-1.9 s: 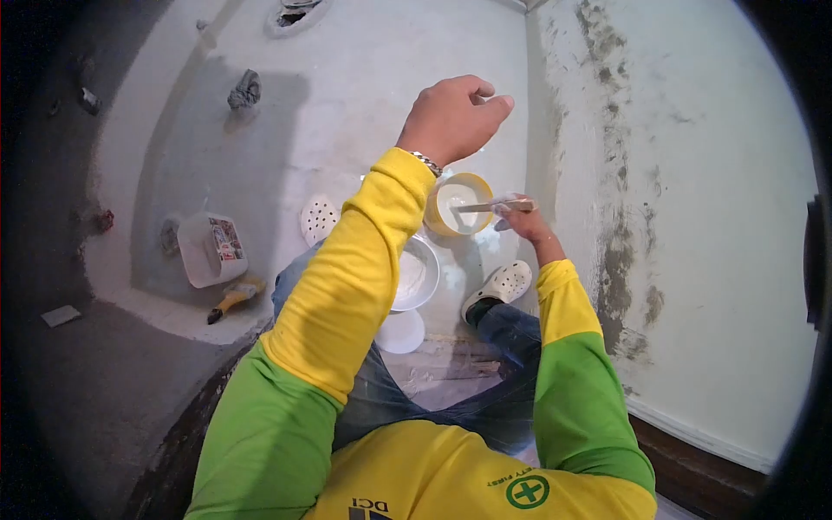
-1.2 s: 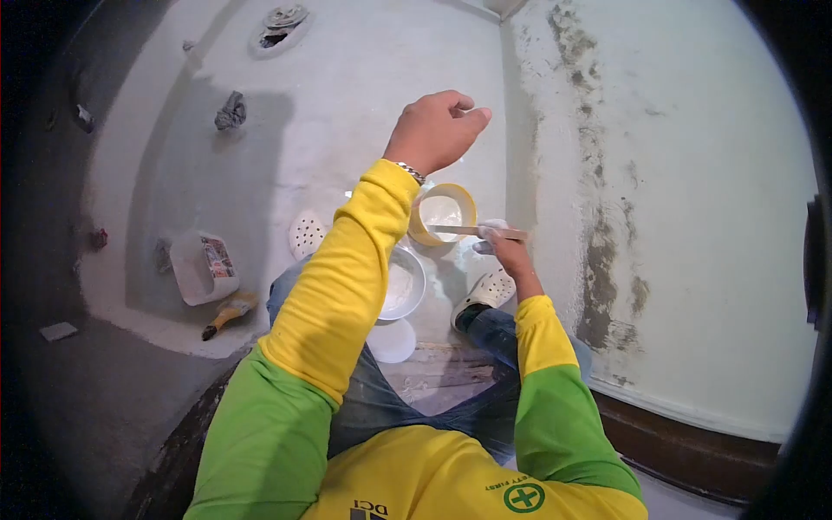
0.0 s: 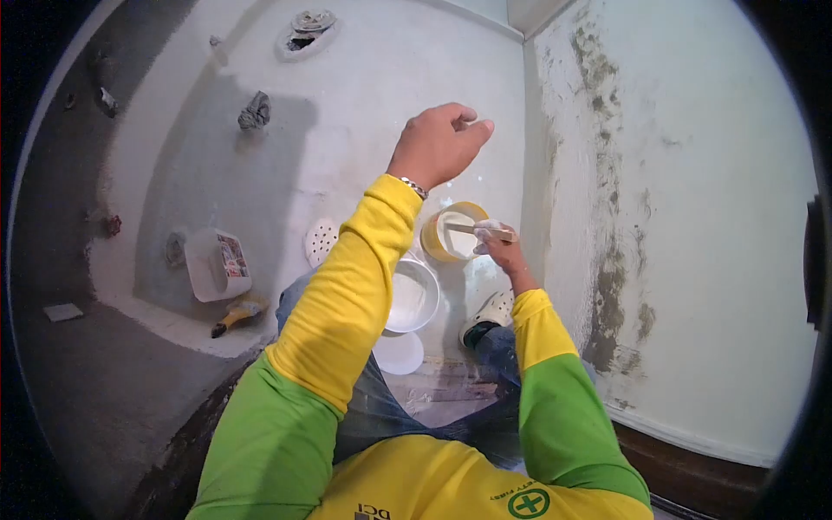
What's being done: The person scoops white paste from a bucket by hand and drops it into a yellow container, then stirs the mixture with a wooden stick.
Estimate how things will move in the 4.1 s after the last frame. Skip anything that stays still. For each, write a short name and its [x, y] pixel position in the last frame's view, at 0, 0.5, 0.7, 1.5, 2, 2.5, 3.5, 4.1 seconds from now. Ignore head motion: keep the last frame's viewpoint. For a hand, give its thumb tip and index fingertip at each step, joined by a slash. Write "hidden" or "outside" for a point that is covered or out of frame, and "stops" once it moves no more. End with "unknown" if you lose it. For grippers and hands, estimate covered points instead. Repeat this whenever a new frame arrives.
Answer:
wooden stirring stick: [478, 231] [528, 255] [530, 293] [555, 299] [542, 293] [584, 299] [541, 282] [573, 278]
white bucket with yellow label: [410, 295] [410, 295] [410, 295] [423, 281] [405, 292] stops
left hand: [486, 126]/[468, 122] [458, 159]/[440, 150] [414, 222]/[390, 203] [403, 236]/[400, 245] [378, 272]/[374, 277] [423, 191]/[402, 179] [473, 201]/[453, 182] [488, 201]/[467, 183]
right hand: [484, 231]/[479, 228] [529, 248]/[525, 245] [530, 278]/[525, 275] [557, 295]/[549, 289] [546, 287]/[540, 282] [587, 290]/[580, 286] [551, 277]/[546, 274] [586, 272]/[580, 272]

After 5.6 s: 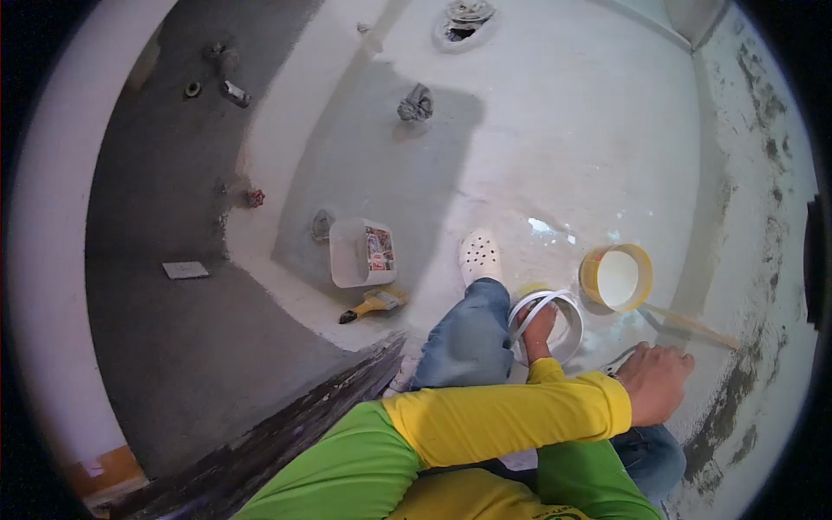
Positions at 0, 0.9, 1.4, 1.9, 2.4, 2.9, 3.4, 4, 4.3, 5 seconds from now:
left hand: [673, 389]/[676, 371] [639, 265]/[624, 241] [680, 286]/[663, 262] [647, 255]/[629, 241] [668, 259]/[657, 244] [672, 270]/[660, 258] [667, 262]/[649, 250] [668, 249]/[652, 246] stops
right hand: [522, 310]/[531, 307] [524, 315]/[537, 308] [513, 320]/[521, 319] [525, 319]/[538, 320] [523, 302]/[532, 307] [533, 287]/[529, 286] [546, 305]/[527, 303] [564, 312]/[551, 309] [568, 311]/[556, 307] [582, 309]/[570, 306]

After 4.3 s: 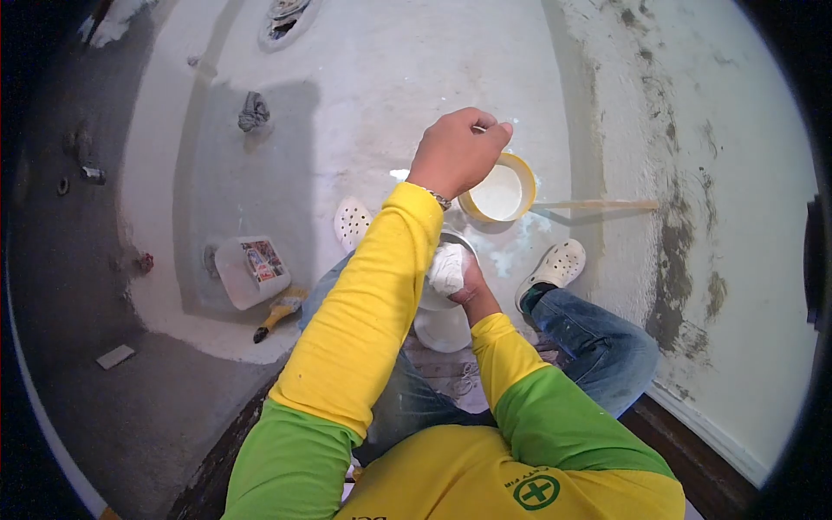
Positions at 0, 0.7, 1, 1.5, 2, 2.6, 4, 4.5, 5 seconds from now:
left hand: [506, 129]/[492, 135] [508, 131]/[494, 135] [509, 133]/[496, 136] [514, 134]/[499, 137] [494, 123]/[483, 129] [463, 130]/[454, 134] [475, 126]/[466, 132] [482, 123]/[472, 128] [478, 126]/[464, 130]
right hand: [453, 241]/[438, 241] [464, 232]/[450, 235] [502, 187]/[491, 185] [514, 175]/[507, 175] [524, 184]/[523, 179] [410, 246]/[421, 241] [418, 260]/[414, 263] [423, 263]/[426, 263] [428, 256]/[436, 256]

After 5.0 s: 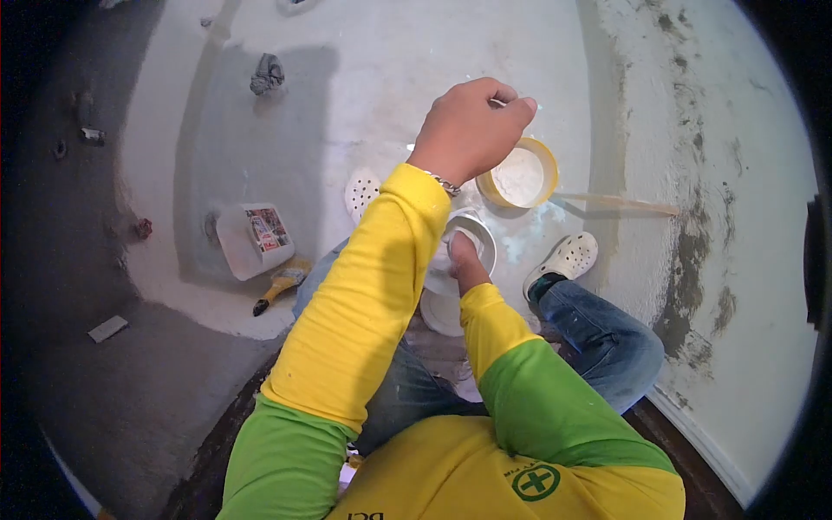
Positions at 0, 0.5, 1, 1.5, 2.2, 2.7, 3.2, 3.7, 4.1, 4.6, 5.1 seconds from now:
left hand: [527, 106]/[508, 109] [538, 119]/[516, 115] [567, 134]/[546, 129] [586, 143]/[568, 135] [553, 129]/[535, 128] [548, 115]/[530, 120] [540, 111]/[524, 116] [545, 113]/[528, 118] [549, 114]/[533, 121] [544, 114]/[528, 118] [544, 111]/[528, 114]
right hand: [441, 236]/[449, 236] [440, 227]/[455, 232] [431, 226]/[445, 225] [430, 228]/[435, 223] [453, 222]/[430, 222] [468, 222]/[451, 221] [462, 229]/[450, 230] [459, 233]/[444, 233] [488, 218]/[473, 221] [544, 152]/[525, 143] [546, 160]/[545, 162]

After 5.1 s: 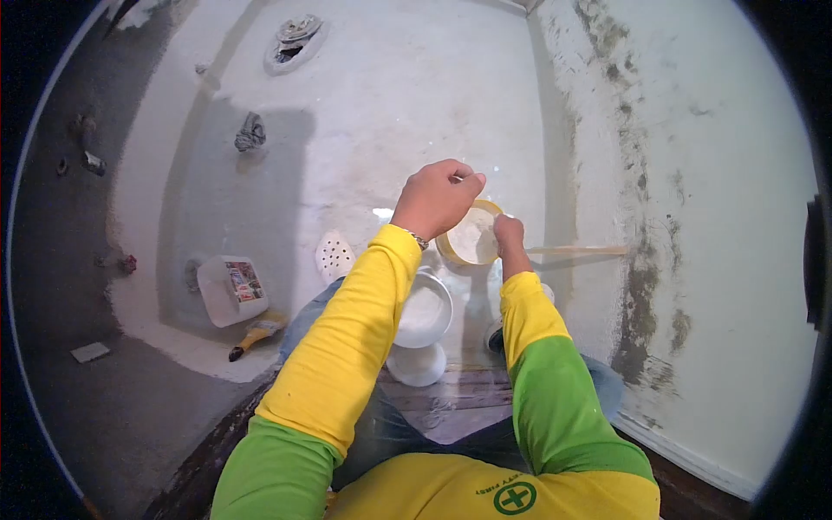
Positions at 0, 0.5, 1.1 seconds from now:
left hand: [479, 179]/[469, 182] [468, 171]/[458, 175] [381, 125]/[380, 131]
right hand: [499, 219]/[499, 221] [491, 223]/[494, 223] [525, 232]/[521, 213]

